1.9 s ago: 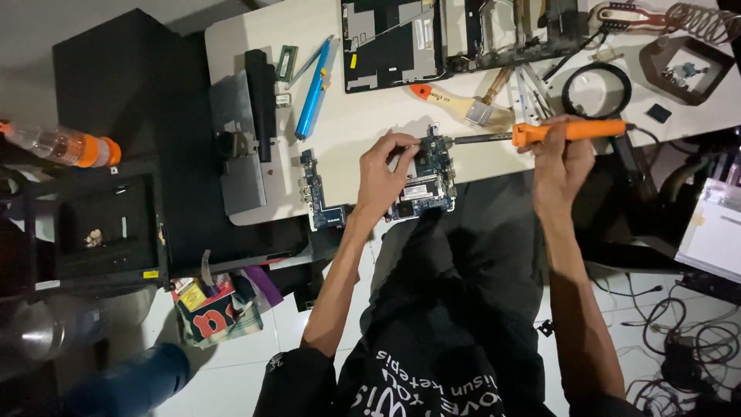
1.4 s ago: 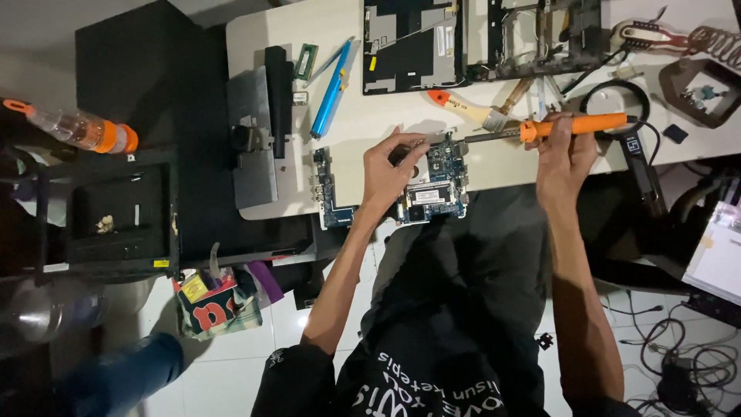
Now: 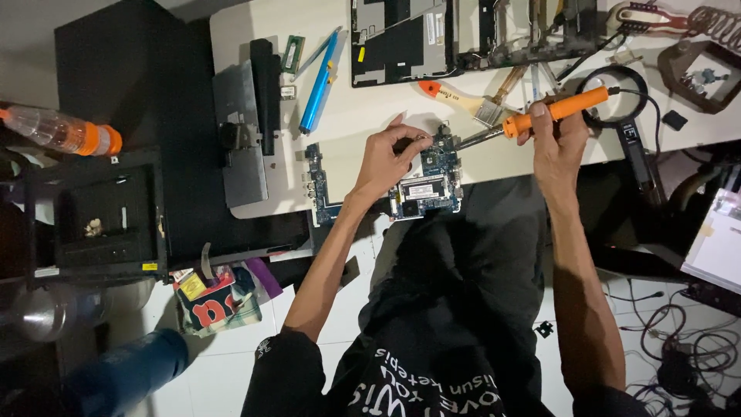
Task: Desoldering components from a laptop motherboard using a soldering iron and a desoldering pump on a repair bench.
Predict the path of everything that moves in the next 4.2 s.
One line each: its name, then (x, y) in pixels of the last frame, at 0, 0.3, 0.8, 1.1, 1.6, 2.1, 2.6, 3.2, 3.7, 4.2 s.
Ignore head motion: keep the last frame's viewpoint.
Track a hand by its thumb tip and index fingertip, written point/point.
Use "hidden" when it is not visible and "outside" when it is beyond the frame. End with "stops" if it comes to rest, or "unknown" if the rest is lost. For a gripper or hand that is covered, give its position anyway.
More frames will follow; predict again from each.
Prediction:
orange soldering iron: (530, 120) (531, 120) (538, 123) (549, 131) (558, 158) (558, 164) (540, 164) (526, 166) stops
right hand: (540, 106)/(536, 111) (540, 102)/(535, 105) (557, 104)/(545, 107) (575, 121)/(569, 120) (570, 151)/(580, 148) (573, 163)/(583, 159) (549, 157)/(560, 160) (526, 158)/(535, 165) (523, 160)/(525, 169) (525, 160)/(531, 168)

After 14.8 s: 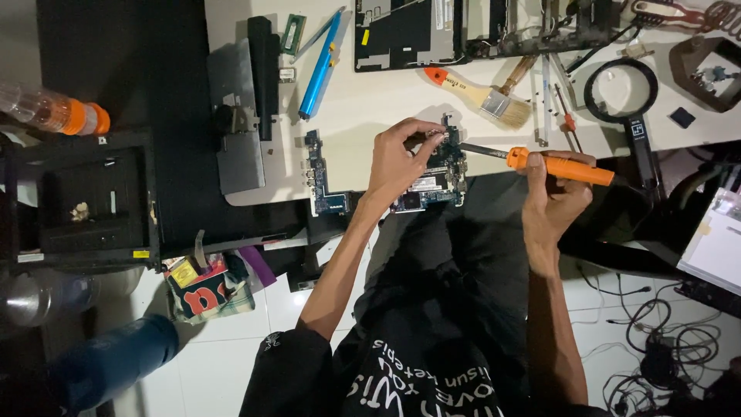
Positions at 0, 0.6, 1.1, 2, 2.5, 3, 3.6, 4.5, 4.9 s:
blue desoldering pump: (320, 67) (320, 67) (320, 67) (320, 67) (320, 67) (320, 67) (325, 63) (406, 74) (409, 79)
small coil of solder wire: hidden hidden hidden (413, 135) (405, 129) (364, 120) stops
left hand: (440, 134)/(445, 124) (439, 134)/(443, 124) (440, 137)/(443, 127) (433, 132)/(439, 124) (426, 128)/(429, 119) (368, 118)/(371, 106) (323, 82)/(312, 69) (395, 72)/(418, 55) (400, 80)/(421, 64)
right hand: (535, 152)/(544, 158) (539, 158)/(547, 163) (533, 153)/(544, 161) (537, 154)/(546, 161) (535, 153)/(540, 159) (546, 165)/(545, 173) (547, 157)/(544, 165) (541, 149)/(527, 162) (543, 146)/(533, 161)

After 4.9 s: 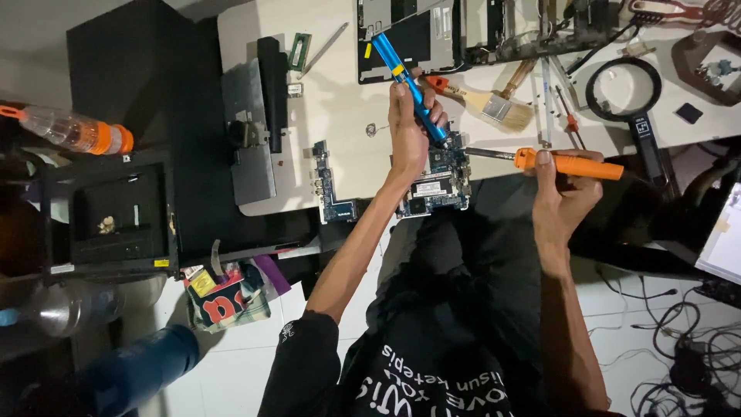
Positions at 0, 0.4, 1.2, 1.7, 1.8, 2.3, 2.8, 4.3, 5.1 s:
orange soldering iron: (538, 160) (537, 159) (536, 158) (534, 158) (535, 159) (534, 160) (534, 160) (553, 172) (553, 175)
blue desoldering pump: (410, 89) (412, 88) (413, 88) (411, 88) (412, 88) (414, 88) (421, 86) (296, 160) (284, 211)
left hand: (401, 91)/(422, 74) (406, 92)/(423, 77) (408, 92)/(425, 77) (407, 92)/(424, 78) (406, 92)/(423, 78) (410, 92)/(427, 77) (418, 91)/(437, 80) (272, 149)/(317, 184) (230, 195)/(295, 217)
right hand: (545, 148)/(536, 164) (542, 149)/(530, 166) (542, 147)/(531, 164) (541, 149)/(534, 163) (541, 148)/(530, 163) (540, 148)/(540, 157) (540, 150)/(528, 164) (568, 165)/(576, 170) (568, 169)/(570, 176)

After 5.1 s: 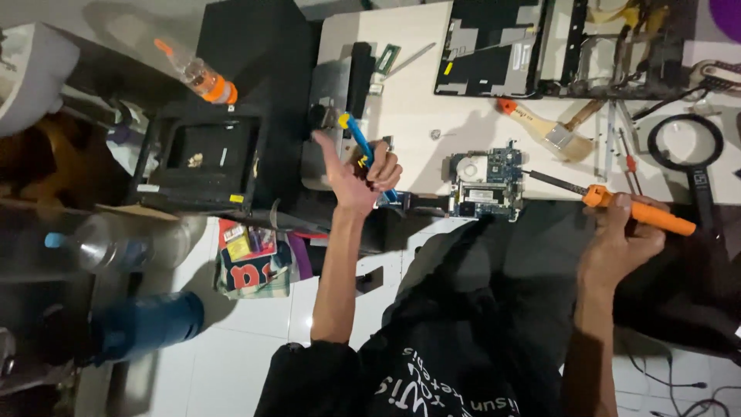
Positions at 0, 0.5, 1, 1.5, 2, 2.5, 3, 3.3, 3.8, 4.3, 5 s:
orange soldering iron: (607, 199) (600, 199) (598, 196) (599, 192) (604, 176) (600, 171) stops
blue desoldering pump: (369, 158) (323, 168) (317, 171) (386, 128) (475, 99) (474, 107) stops
left hand: (326, 137)/(369, 174) (283, 139)/(319, 188) (304, 158)/(322, 159) (381, 114)/(389, 102) (470, 90)/(481, 75) (470, 99)/(480, 86) (472, 99)/(480, 87) (473, 99)/(481, 85) (473, 100)/(479, 88) (471, 101)/(479, 87) (476, 101)/(485, 86)
right hand: (623, 196)/(624, 204) (617, 198)/(631, 232) (612, 190)/(621, 230) (615, 186)/(610, 217) (621, 167)/(618, 184) (614, 160)/(614, 170) (609, 160)/(606, 177) (609, 160)/(607, 173) (605, 161)/(600, 171) (606, 160)/(611, 165) (604, 163)/(601, 172)

